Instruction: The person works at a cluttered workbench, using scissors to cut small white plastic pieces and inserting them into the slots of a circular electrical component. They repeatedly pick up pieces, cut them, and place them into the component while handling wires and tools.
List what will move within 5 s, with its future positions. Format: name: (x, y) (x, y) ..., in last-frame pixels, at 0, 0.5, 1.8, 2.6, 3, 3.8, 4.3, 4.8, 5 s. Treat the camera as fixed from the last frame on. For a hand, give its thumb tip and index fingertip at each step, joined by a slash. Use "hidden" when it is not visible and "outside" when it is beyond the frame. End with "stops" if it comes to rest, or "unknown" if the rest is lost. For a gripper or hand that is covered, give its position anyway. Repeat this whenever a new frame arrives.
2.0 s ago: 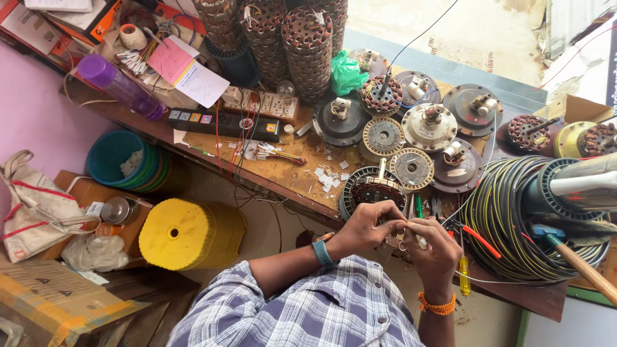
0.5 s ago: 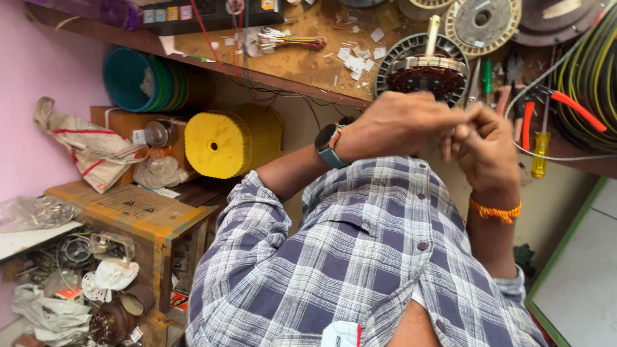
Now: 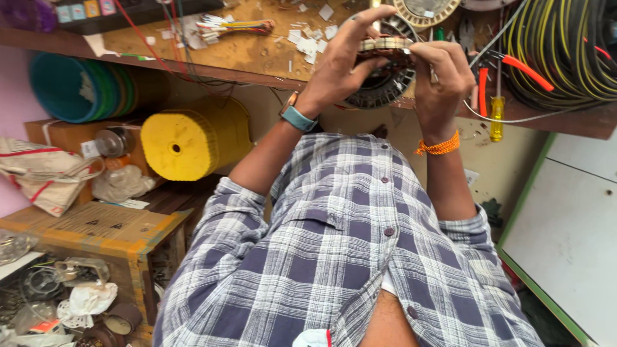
copper-wound stator with shaft: (385, 52) (377, 55) (384, 50) (380, 48) (380, 48) (382, 73) (379, 60) (387, 40) (387, 40)
small white plastic piece: (407, 51) (396, 53) (389, 54) (388, 51) (383, 53) (382, 63) hidden hidden hidden
left hand: (384, 62)/(390, 8) (390, 66)/(395, 37) (372, 72)/(385, 39) (370, 66)/(382, 33) (378, 70)/(377, 37) (386, 86)/(374, 62) (390, 81)/(390, 51) (296, 23)/(289, 14) (297, 57)/(286, 34)
right hand: (414, 49)/(415, 46) (404, 58)/(404, 51) (396, 61)/(391, 54) (396, 54)/(396, 48) (389, 52)/(390, 44) (383, 81)/(390, 56) (427, 94)/(423, 89) (428, 108)/(425, 105) (426, 112)/(423, 108)

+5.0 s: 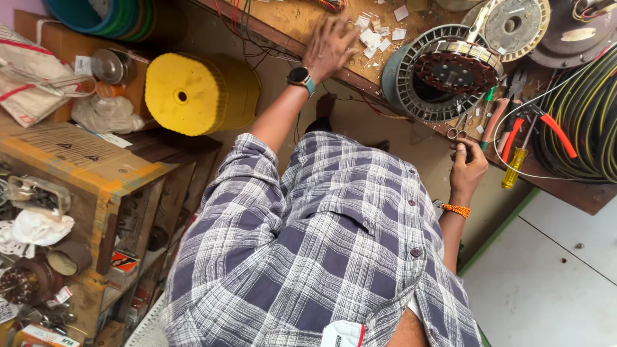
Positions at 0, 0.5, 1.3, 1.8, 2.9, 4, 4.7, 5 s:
metal scissors: (464, 120) (464, 120) (464, 135) (477, 147) (591, 147) (473, 141) (480, 131) (476, 137)
small white plastic piece: hidden (344, 75) (439, 71) (493, 99) (485, 72) (491, 86) (475, 89) (471, 90)
left hand: (360, 49)/(358, 23) (334, 81)/(342, 73) (433, 62)/(435, 62) (497, 91)/(491, 92) (481, 60)/(482, 62) (490, 81)/(486, 78) (476, 82)/(473, 80) (473, 77)/(473, 77)
right hand: (461, 145)/(458, 141) (470, 135)/(488, 130) (445, 148)/(467, 135) (435, 190)/(428, 147) (495, 171)/(493, 148) (433, 180)/(420, 141) (448, 182)/(436, 159) (443, 180)/(438, 165)

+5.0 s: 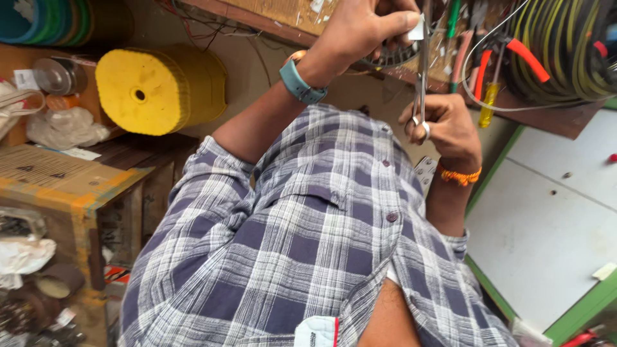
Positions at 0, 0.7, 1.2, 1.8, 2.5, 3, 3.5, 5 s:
metal scissors: (422, 77) (565, 31) (425, 74) (445, 81) (469, 44) stops
small white plastic piece: (415, 28) (459, 45) (437, 13) outside (403, 73) (422, 63) (426, 50) (440, 67)
left hand: (414, 14)/(416, 14) (438, 60)/(450, 39) (427, 8)/(432, 4) outside (397, 67)/(396, 62) (416, 62)/(417, 61) (420, 53)/(419, 46) (428, 68)/(444, 50)
right hand: (407, 132)/(403, 118) (459, 44)/(478, 31) (391, 136)/(388, 90) (413, 113)/(421, 97) (412, 78)/(419, 62) (424, 70)/(432, 69) (431, 52)/(432, 47) (438, 67)/(448, 63)

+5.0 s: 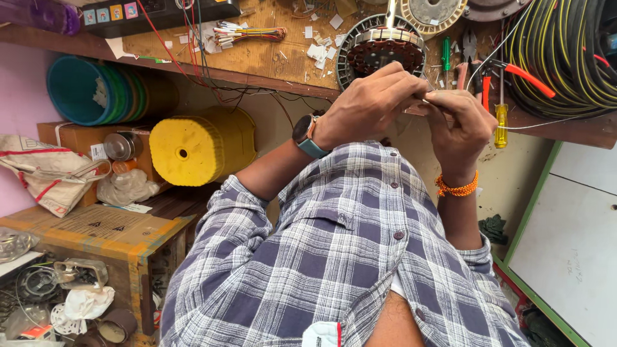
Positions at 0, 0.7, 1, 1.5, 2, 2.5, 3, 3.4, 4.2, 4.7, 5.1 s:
copper-wound stator with shaft: (388, 51) (388, 51) (388, 51) (388, 51) (388, 51) (397, 52) (403, 49) (390, 44) (388, 50) (385, 47) (390, 49)
small white plastic piece: (425, 100) (433, 94) (424, 86) (416, 97) (428, 93) (458, 95) (448, 73) (416, 37) (410, 48) (397, 49) (398, 49)
left hand: (414, 103)/(424, 86) (425, 97)/(427, 87) (415, 96)/(419, 82) (415, 112)/(419, 90) (414, 101)/(419, 81) (389, 59)/(408, 49) (400, 54)/(419, 15) (397, 54)/(399, 11) (396, 59)/(406, 30) (391, 52)/(396, 25) (397, 52)/(397, 37)
right hand: (425, 100)/(433, 96) (437, 94)/(443, 93) (429, 89)/(429, 85) (422, 98)/(428, 94) (434, 91)/(437, 91) (463, 98)/(465, 96) (451, 72)/(458, 70) (406, 63)/(409, 64) (416, 47)/(419, 47) (404, 50)/(404, 47) (408, 50)/(406, 46)

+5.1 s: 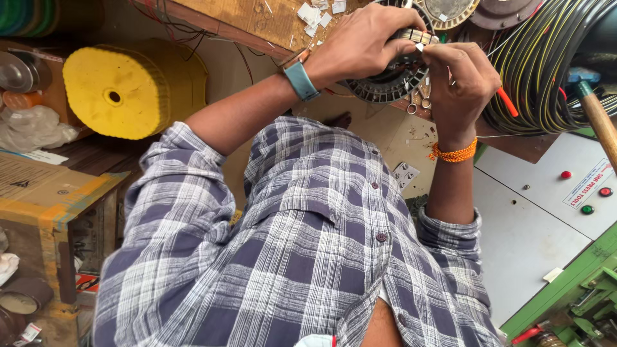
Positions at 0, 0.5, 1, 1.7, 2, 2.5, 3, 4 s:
copper-wound stator with shaft: (411, 44) (407, 44) (401, 45) (401, 44) (394, 67) (398, 71) (415, 65) (401, 24)
left hand: (413, 48)/(416, 30) (414, 49)/(418, 27) (412, 54)/(414, 28) (404, 69)/(413, 29) (405, 92)/(407, 45) (401, 92)/(405, 59) (411, 85)/(413, 44) (375, 69)/outside
right hand: (429, 51)/(430, 47) (427, 57)/(425, 55) (430, 61)/(422, 57) (415, 52)/(421, 46) (401, 82)/(418, 55) (402, 86)/(417, 62) (437, 83)/(447, 66) (445, 56)/(457, 41)

